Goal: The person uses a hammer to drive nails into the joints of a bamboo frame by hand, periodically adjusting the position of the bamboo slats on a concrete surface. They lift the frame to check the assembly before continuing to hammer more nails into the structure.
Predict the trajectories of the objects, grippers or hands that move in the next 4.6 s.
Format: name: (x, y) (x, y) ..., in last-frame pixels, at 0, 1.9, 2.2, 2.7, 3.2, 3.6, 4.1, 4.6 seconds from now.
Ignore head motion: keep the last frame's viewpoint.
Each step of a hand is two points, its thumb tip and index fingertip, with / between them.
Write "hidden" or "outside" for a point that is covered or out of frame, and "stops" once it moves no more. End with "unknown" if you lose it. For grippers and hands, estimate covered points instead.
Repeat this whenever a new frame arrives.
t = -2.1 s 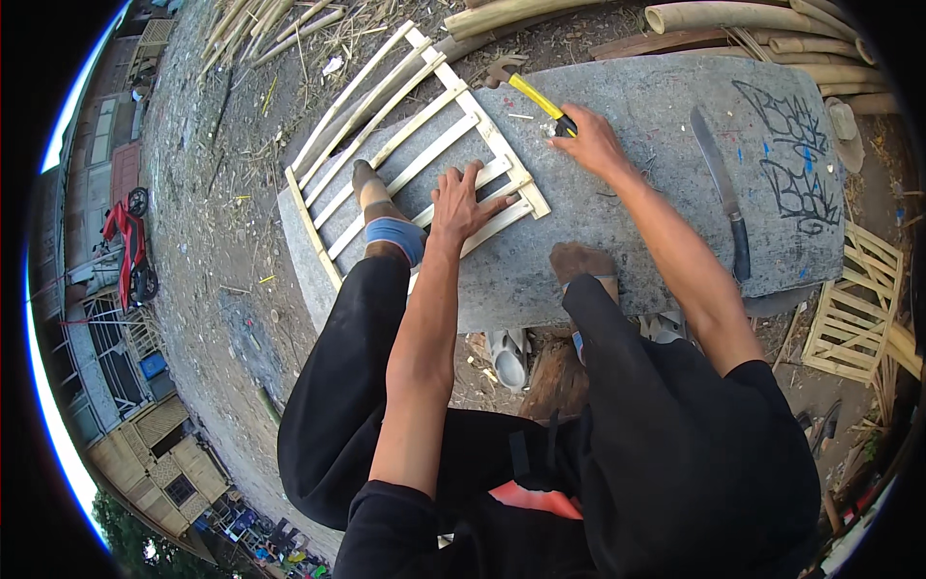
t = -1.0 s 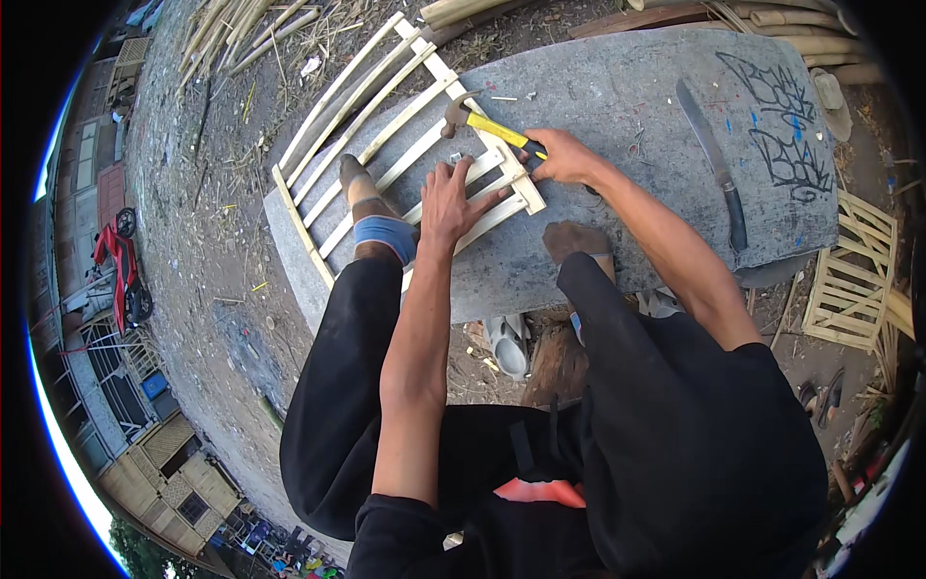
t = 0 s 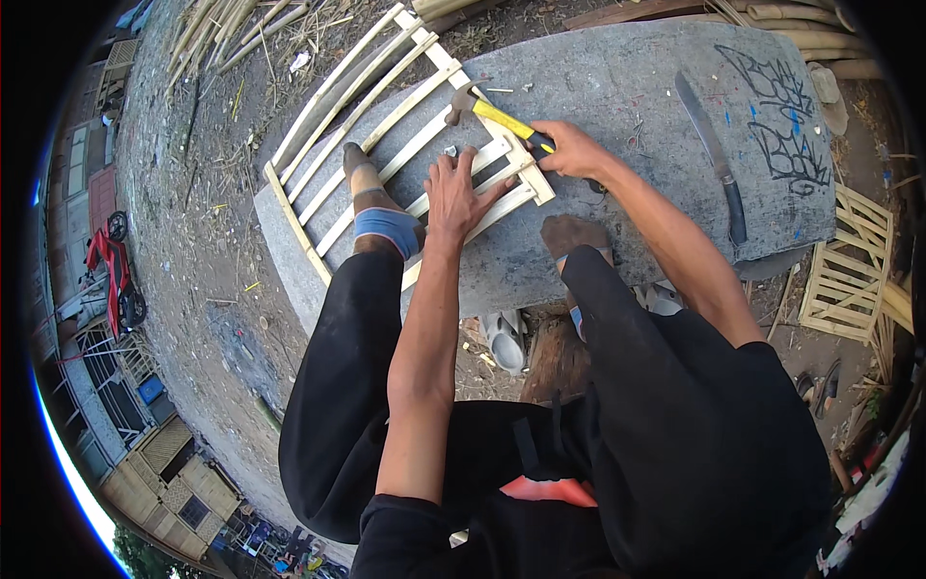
yellow and black claw hammer: (505, 122) (599, 154) (597, 182) (617, 191) (593, 152) (603, 174) (594, 164) (615, 166)
left hand: (510, 185)/(473, 153) (487, 178)/(474, 155) (493, 171)/(480, 148) stops
right hand: (533, 165)/(527, 142) (614, 182)/(617, 172) (622, 195)/(625, 186) (625, 190)/(628, 181) (596, 177)/(610, 169) (611, 188)/(624, 179) (611, 178)/(624, 170) (608, 187)/(622, 178)

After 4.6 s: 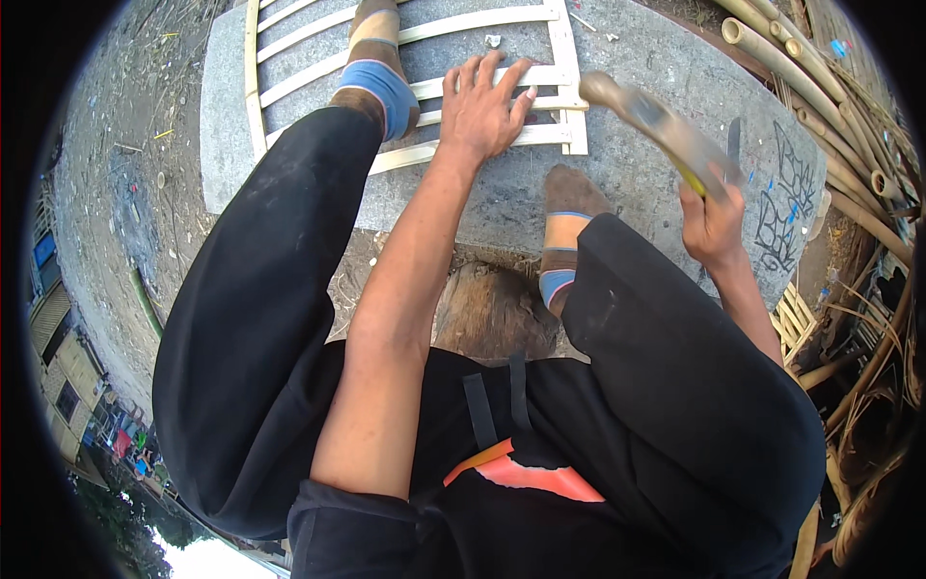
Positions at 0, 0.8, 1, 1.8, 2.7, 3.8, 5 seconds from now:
yellow and black claw hammer: (683, 164) (638, 147) (671, 156) (639, 143) (617, 97) (664, 104) (846, 159)
slatted bamboo frame: (414, 49) (414, 49) (414, 49) (414, 49) (414, 49) outside (261, 95)
right hand: (668, 178)/(680, 177) (653, 167)/(664, 165) (657, 168)/(667, 166) (648, 162)/(664, 161) (594, 118)/(592, 124) (619, 125)/(629, 129) (627, 447)/(813, 278)

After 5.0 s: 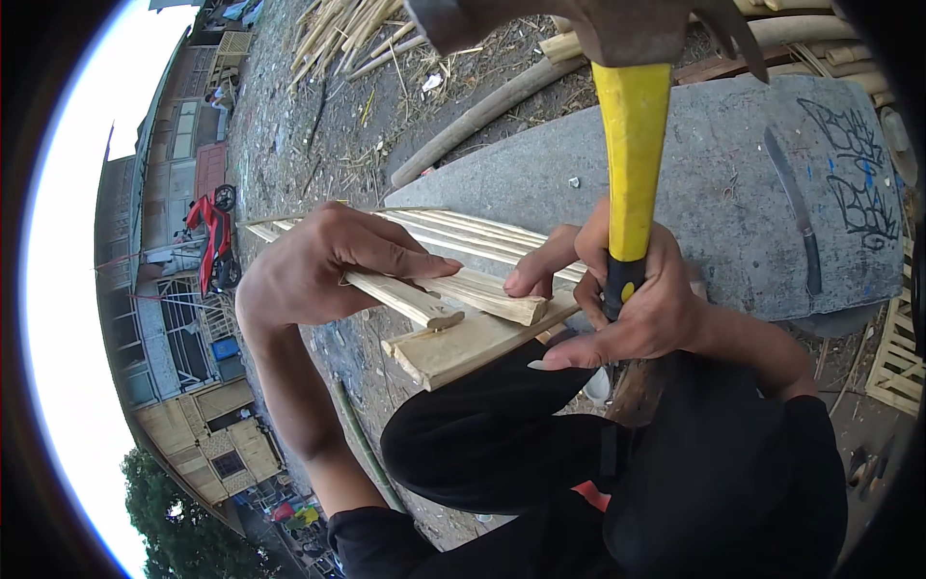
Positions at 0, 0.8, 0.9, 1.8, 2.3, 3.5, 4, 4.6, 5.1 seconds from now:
yellow and black claw hammer: (631, 181) (646, 111) (635, 105) (687, 187) (714, 227) (728, 221) (739, 246) (738, 245) (739, 184)
slatted bamboo frame: (441, 268) (457, 220) (463, 217) (536, 217) (544, 214) (544, 214) (544, 217) (541, 213) (537, 212)
left hand: (403, 304)/(451, 268) (423, 229)/(421, 188) (438, 210)/(418, 167) (616, 176)/(609, 144) (640, 172)/(642, 148) (638, 168)/(636, 147) (636, 167)/(640, 150) (633, 126)/(623, 110) (620, 126)/(623, 104)
right hand: (553, 366)/(593, 268) (535, 242)/(591, 177) (534, 210)/(587, 157) (658, 195)/(676, 195) (714, 246)/(728, 245) (727, 238)/(736, 251) (734, 263)/(737, 281) (728, 263)/(734, 278) (738, 195)/(732, 209)

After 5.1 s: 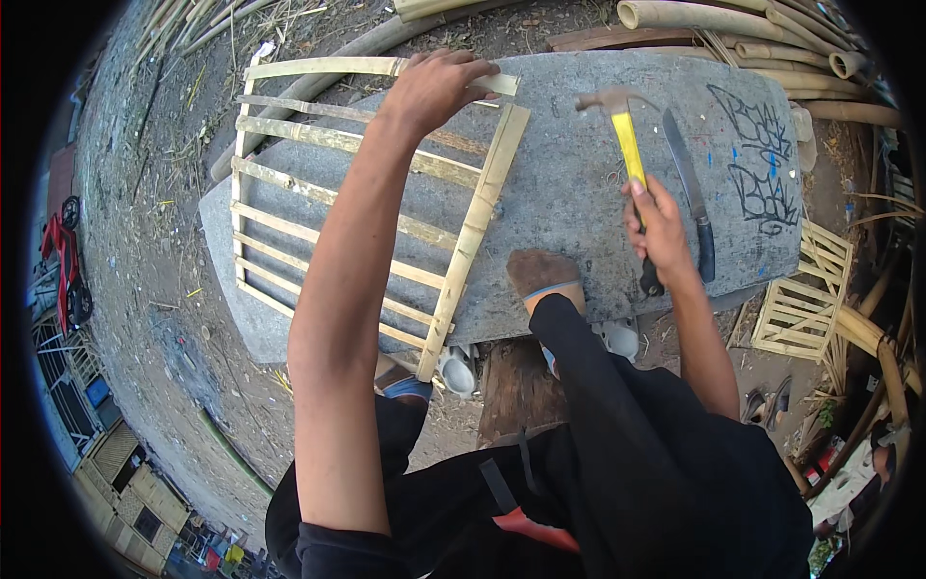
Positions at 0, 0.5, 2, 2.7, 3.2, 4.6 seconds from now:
yellow and black claw hammer: (635, 171) (620, 101) (587, 42) (616, 27) (654, 52) (600, 55)
left hand: (485, 93)/(492, 66) (482, 95)/(495, 66) (479, 100)/(462, 55) (474, 107)/(454, 69) (473, 100)/(475, 63) (455, 105)/(442, 60)
right hand: (633, 183)/(622, 196) (628, 110)/(615, 130) (612, 51)/(629, 53) (616, 57)/(621, 58) (659, 71)/(645, 97) (628, 61)/(621, 48)

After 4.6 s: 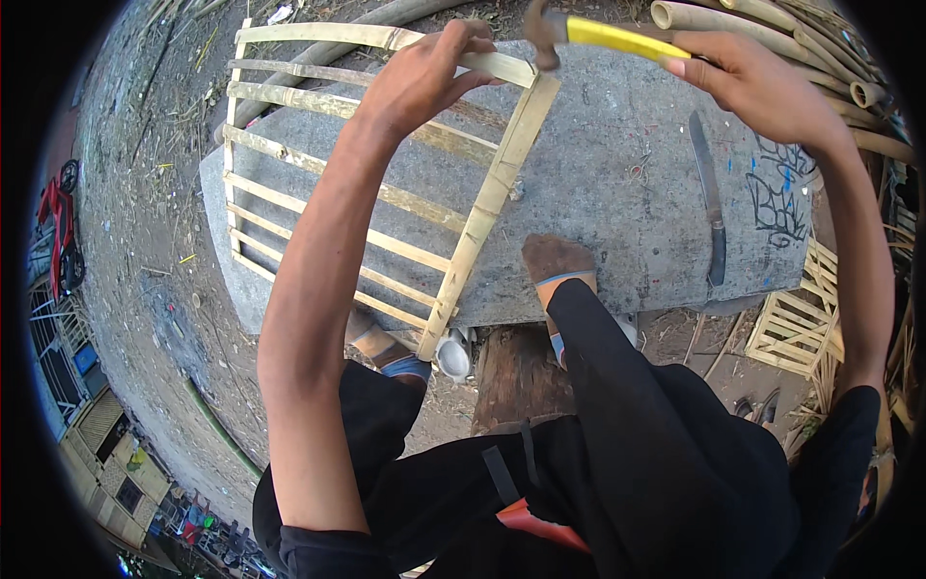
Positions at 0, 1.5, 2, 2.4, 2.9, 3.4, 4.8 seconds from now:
yellow and black claw hammer: (644, 46) (611, 188) (616, 223) (560, 228) (504, 232) (462, 253) (625, 194)
slatted bamboo frame: (375, 181) (321, 193) (214, 329) (195, 416) (212, 436) (218, 417) (369, 145)
left hand: (485, 78)/(477, 31) (396, 126)/(411, 87) (138, 314)/(133, 256) (190, 472)/(168, 370) (204, 477)/(201, 428) (218, 476)/(230, 439) (364, 239)/(381, 219)
right hand: (674, 56)/(664, 43) (601, 222)/(602, 220) (595, 257)/(602, 254) (548, 284)/(557, 261) (506, 306)/(512, 267) (478, 330)/(476, 285) (607, 230)/(608, 214)

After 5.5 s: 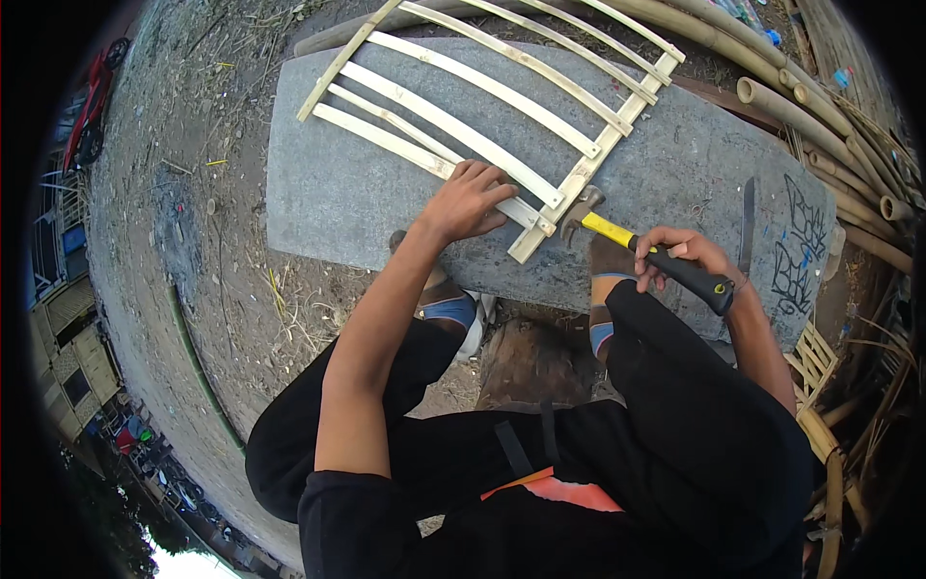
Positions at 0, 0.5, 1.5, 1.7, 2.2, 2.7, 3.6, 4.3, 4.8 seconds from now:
yellow and black claw hammer: (625, 239) (636, 230) (494, 169) (478, 165) (542, 162) (625, 187) (651, 209) (605, 155) (624, 102)
slatted bamboo frame: (495, 104) (494, 112) (500, 108) (493, 111) (482, 129) (479, 121) (499, 109) (529, 92) (542, 66)
left hand: (498, 216)/(513, 193) (500, 222)/(513, 201) (505, 208)/(510, 208) (504, 210)/(510, 211) (503, 197)/(514, 211) (543, 221)/(511, 202) (565, 219)/(551, 227) (560, 122)/(550, 161) (548, 69)/(543, 113)
right hand: (676, 255)/(639, 255) (631, 257)/(629, 217) (471, 190)/(479, 162) (446, 186)/(457, 159) (487, 100)/(500, 109) (623, 119)/(617, 126) (664, 164)/(653, 164) (570, 165)/(579, 133) (580, 110)/(589, 87)

